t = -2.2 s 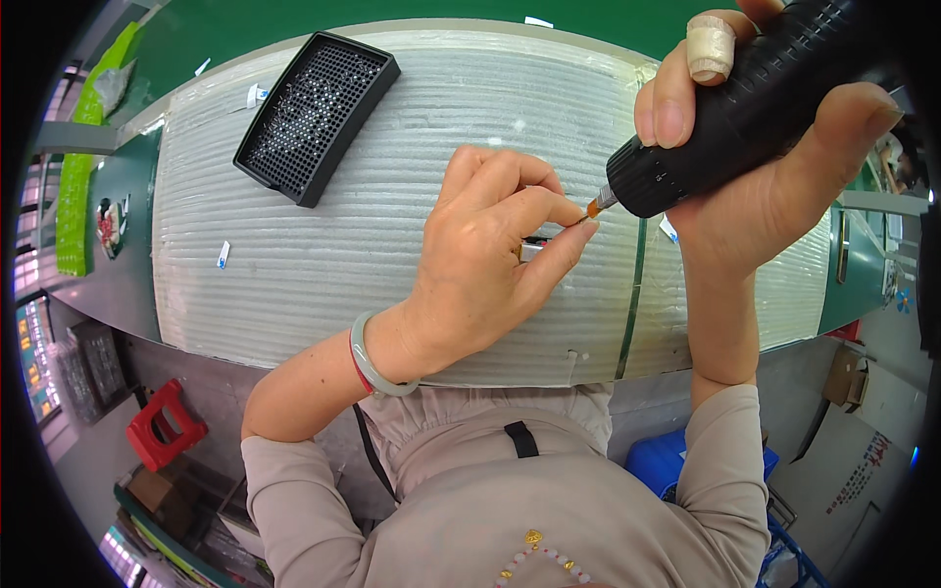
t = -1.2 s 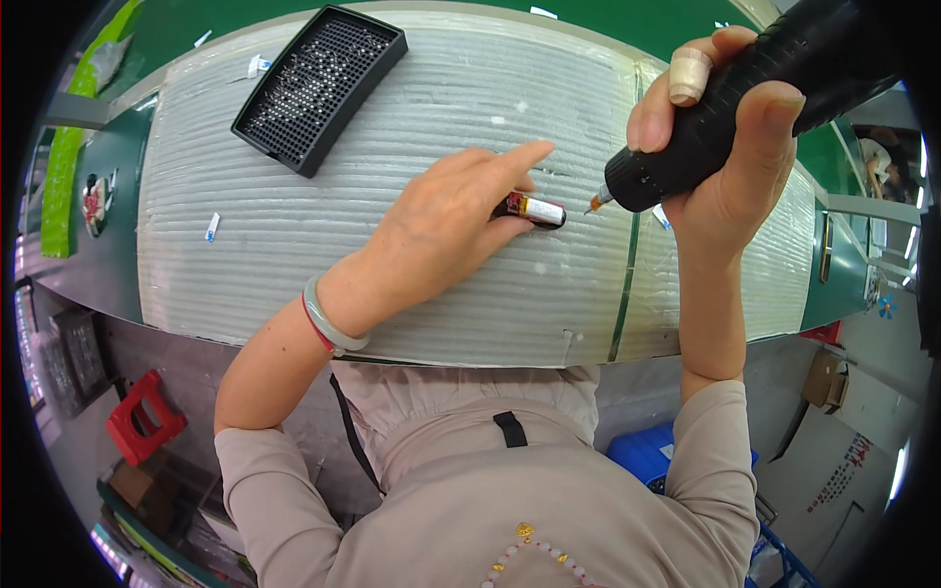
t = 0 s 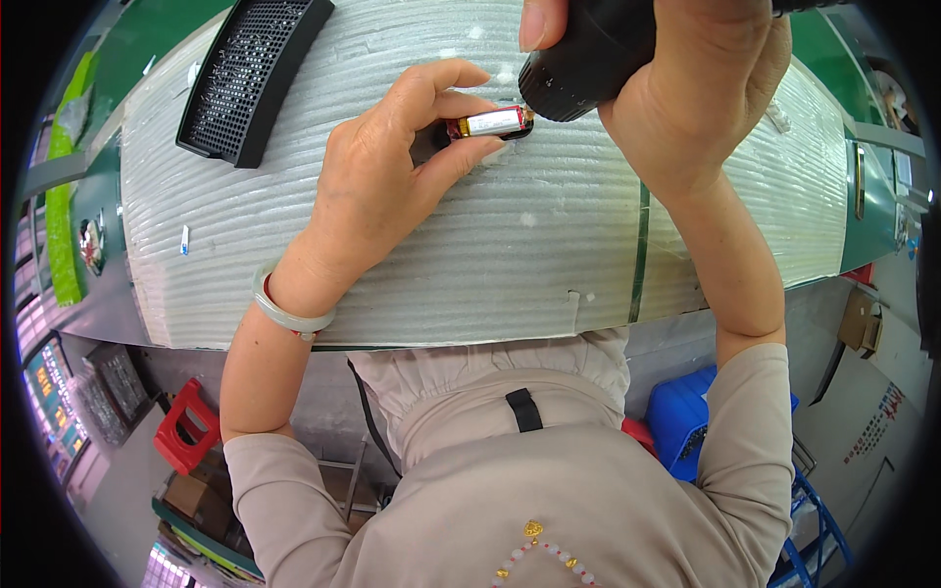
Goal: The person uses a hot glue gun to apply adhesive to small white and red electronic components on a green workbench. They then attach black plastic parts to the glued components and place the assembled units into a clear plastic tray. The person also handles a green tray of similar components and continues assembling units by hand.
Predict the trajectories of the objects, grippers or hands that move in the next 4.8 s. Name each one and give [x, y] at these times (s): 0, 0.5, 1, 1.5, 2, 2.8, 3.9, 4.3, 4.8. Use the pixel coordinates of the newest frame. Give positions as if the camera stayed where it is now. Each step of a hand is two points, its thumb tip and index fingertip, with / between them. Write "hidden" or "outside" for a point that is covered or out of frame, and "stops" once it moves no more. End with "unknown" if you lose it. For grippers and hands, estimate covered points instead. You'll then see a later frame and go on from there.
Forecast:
black electric screwdriver: [606, 47] [590, 53] outside hidden outside outside hidden hidden outside
left hand: [491, 142]/[479, 79] [492, 142]/[479, 80] [492, 147]/[481, 97] [501, 143]/[490, 94] [496, 147]/[484, 96] [494, 149]/[481, 97] [483, 140]/[456, 79] [444, 97]/[434, 76] [449, 54]/[446, 63]
right hand: [765, 6]/outside outside [875, 103]/outside unknown

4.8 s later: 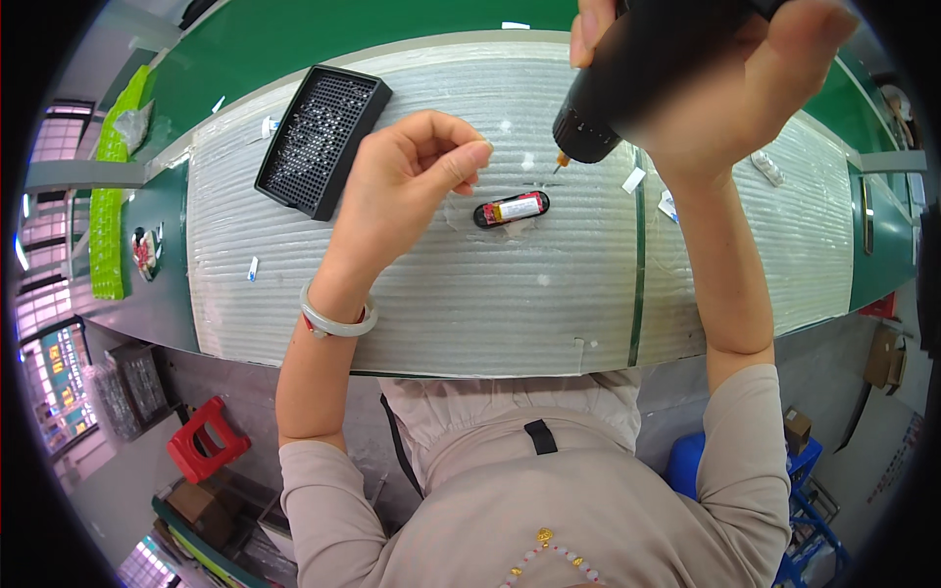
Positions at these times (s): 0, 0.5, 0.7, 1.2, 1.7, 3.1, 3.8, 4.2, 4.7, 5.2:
black electric screwdriver: [654, 56] [619, 87] [627, 88] [690, 71] [680, 73] [664, 62] [677, 64] [636, 92] [683, 74] [675, 71]
left hand: [484, 149]/[482, 155] [441, 146]/[460, 159] [457, 163]/[466, 178] [494, 203]/[493, 200] [505, 227]/[496, 218] [515, 237]/[492, 105] [500, 239]/[527, 160] [517, 265]/[496, 144] [513, 239]/[552, 181] [484, 222]/[488, 188]

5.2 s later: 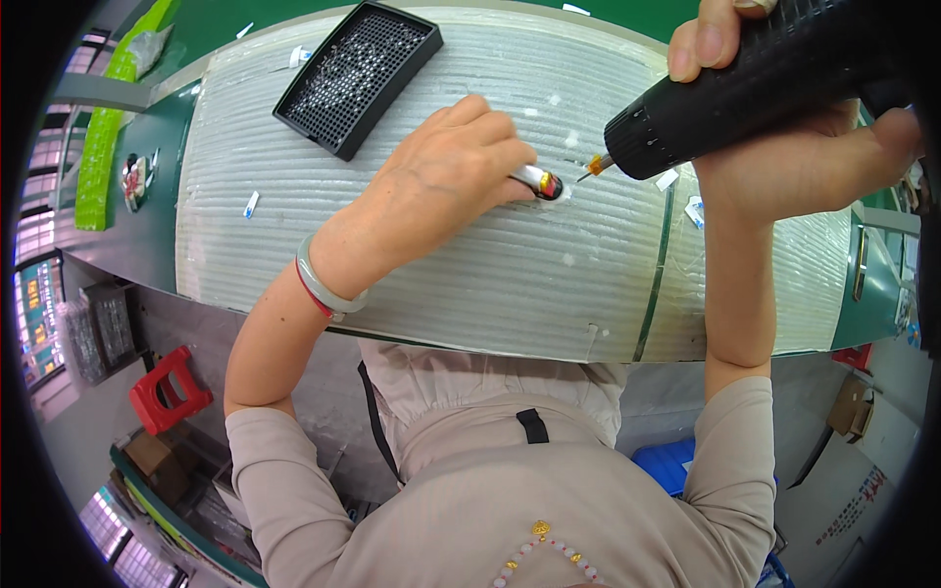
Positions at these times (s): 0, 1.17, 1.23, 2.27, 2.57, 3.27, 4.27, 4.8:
black electric screwdriver: [750, 85] [676, 91] [674, 91] [707, 68] hidden [616, 1] [813, 157] hidden
black oval unit with fitted battery: [532, 179] [524, 170] [525, 170] [524, 167] [530, 166] [521, 183] [741, 302] [845, 366]
white oval unit with round recesses: hidden hidden hidden [785, 199] [785, 199] [785, 199] [823, 380] hidden
left hand: [518, 190]/[530, 156] [528, 183]/[535, 139] [528, 183]/[535, 139] [530, 182]/[529, 141] [539, 180]/[543, 139] [523, 203]/[529, 172] [758, 286]/[741, 284] [852, 361]/[845, 361]

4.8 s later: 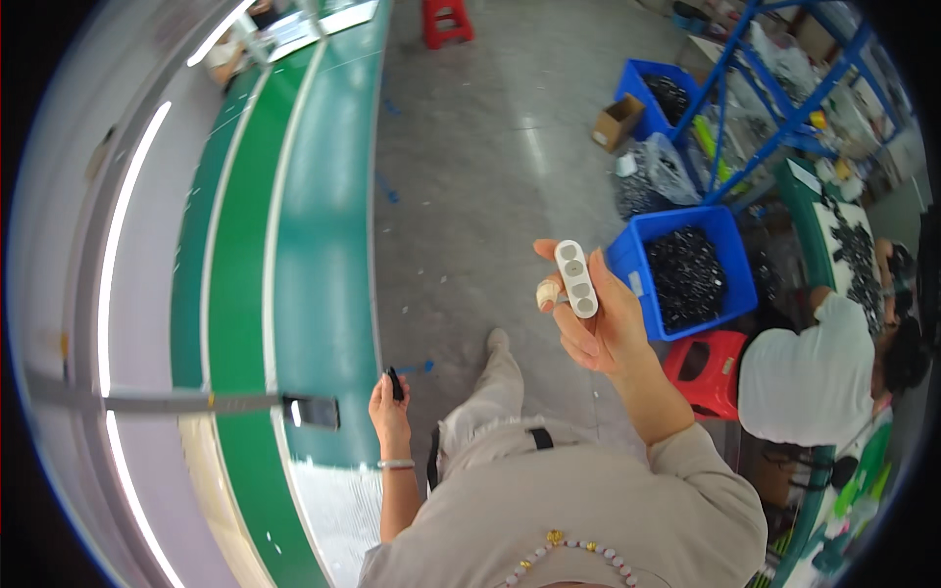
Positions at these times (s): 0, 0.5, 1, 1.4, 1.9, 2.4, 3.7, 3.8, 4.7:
black oval unit with fitted battery: [396, 384] [464, 132] [397, 102] [403, 9] [375, 19] [365, 14] [369, 11] [369, 11] [377, 12]
white oval unit with round recesses: [576, 278] [561, 23] [500, 29] outside outside outside [305, 18] stops
left hand: [383, 376]/[391, 374] [462, 124]/[466, 131] [394, 95]/[400, 98] [400, 7]/[404, 10] [376, 16]/[377, 20] [366, 11]/[367, 15] [369, 9]/[370, 13] [369, 8]/[371, 13] [377, 10]/[378, 15]
right hand: [602, 245]/[537, 245] [582, 36]/[553, 38] [504, 37]/[500, 42] [474, 0]/[469, 5] outside [316, 2]/[317, 5] [306, 22]/[307, 26] stops

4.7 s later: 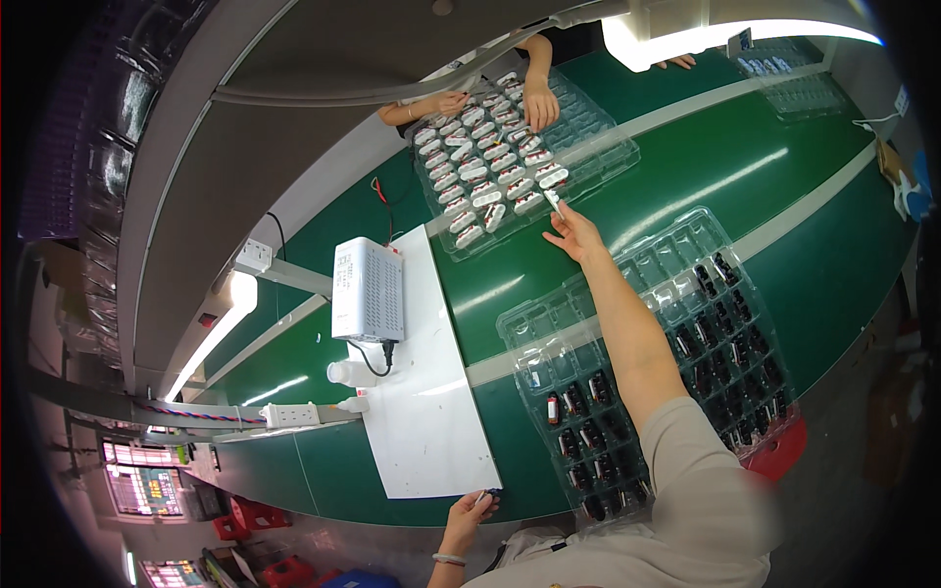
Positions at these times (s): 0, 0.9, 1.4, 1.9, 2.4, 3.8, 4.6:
black oval unit with fitted battery: [488, 495] [481, 229] [528, 176] [529, 167] hidden hidden hidden
white oval unit with round recesses: [556, 203] [665, 273] [771, 472] [773, 461] [690, 409] [268, 559] [243, 520]
left hand: [490, 499]/[492, 493] [482, 235]/[486, 229] [534, 179]/[519, 174] [537, 171]/[521, 161] [560, 374]/[563, 355] outside [282, 579]/[284, 579]
right hand: [559, 205]/[557, 208] [680, 278]/[669, 276] [777, 479]/[770, 476] [782, 468]/[773, 464] [714, 403]/[695, 405] [266, 552]/[269, 552] [246, 519]/[247, 520]

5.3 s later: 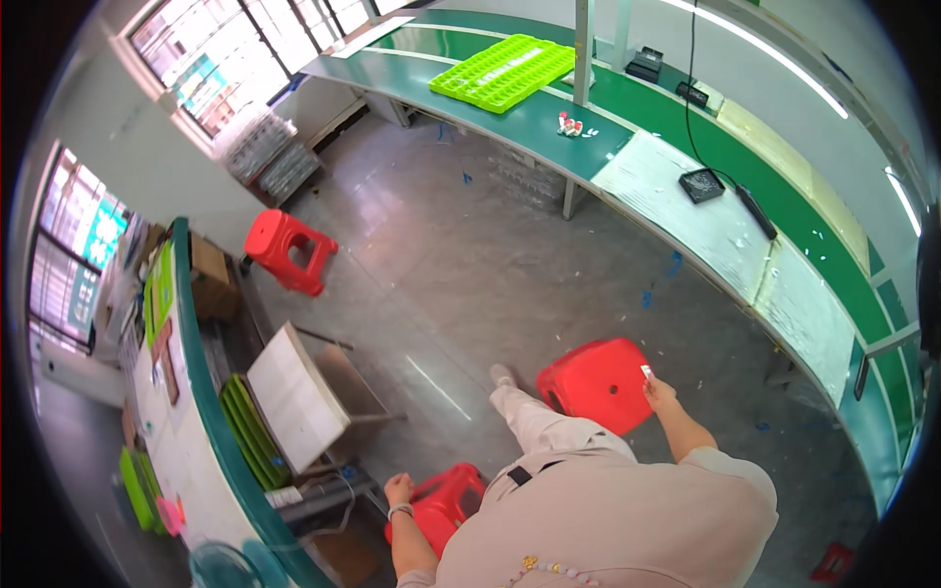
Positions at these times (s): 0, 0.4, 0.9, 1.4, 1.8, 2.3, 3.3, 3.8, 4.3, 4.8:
white oval unit with round recesses: [648, 373] [498, 244] [482, 130] [475, 88] stops
black shell with red circuit board and loose battery: [562, 125] [562, 125] [562, 125] [562, 125] [562, 125] [562, 125] [563, 113] [577, 120] [581, 110] [534, 106]
white shell with red circuit board and loose battery: [578, 128] [578, 128] [578, 128] [578, 128] [578, 128] [579, 129] [598, 133] [600, 121] [602, 109] [550, 111]
left hand: [408, 476]/[408, 476] [391, 380]/[394, 383] [345, 235]/[344, 237] [412, 110]/[413, 112] [453, 100]/[458, 102] [553, 134]/[569, 124] [557, 110]/[560, 119] [590, 127]/[592, 136] [592, 119]/[591, 125] [544, 112]/[543, 120]
right hand: [644, 372]/[642, 373] [503, 251]/[504, 251] [485, 138]/[493, 137] [475, 94]/[477, 93] [502, 105]/[516, 99] [559, 142]/[586, 138] [595, 149]/[605, 153] [595, 137]/[605, 144] [600, 128]/[605, 132] [577, 150]/[600, 150]

